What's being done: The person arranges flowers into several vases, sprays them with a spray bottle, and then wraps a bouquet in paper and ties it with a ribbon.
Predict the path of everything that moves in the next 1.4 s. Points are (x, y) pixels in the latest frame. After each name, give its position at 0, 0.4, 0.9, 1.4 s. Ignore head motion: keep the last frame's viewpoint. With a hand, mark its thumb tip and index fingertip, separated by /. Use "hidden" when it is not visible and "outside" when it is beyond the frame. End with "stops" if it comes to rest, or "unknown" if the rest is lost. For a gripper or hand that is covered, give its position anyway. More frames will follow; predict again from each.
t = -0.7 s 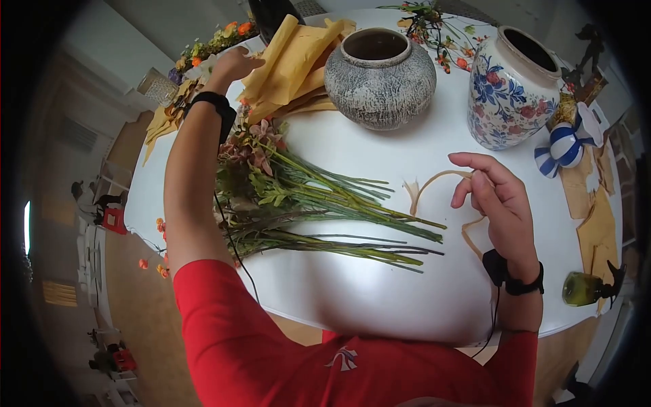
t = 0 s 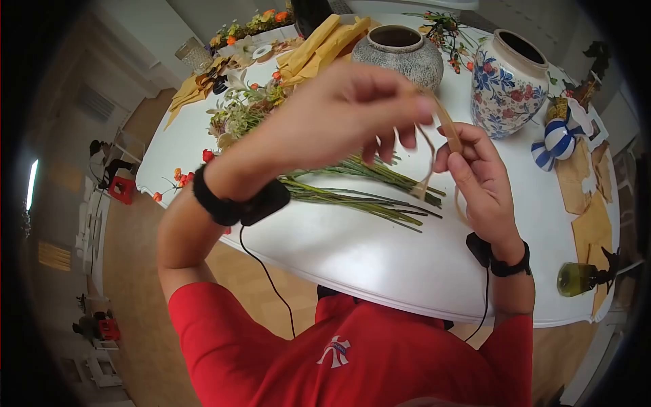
tan ribbon strip: (444, 115) (318, 54) (318, 17) hidden
left hand: (430, 108)/(424, 126) outside outside (327, 58)/(322, 41)
right hand: (451, 157)/(439, 130) (444, 155)/(442, 116) (440, 145)/(435, 123) (416, 179)/(411, 157)

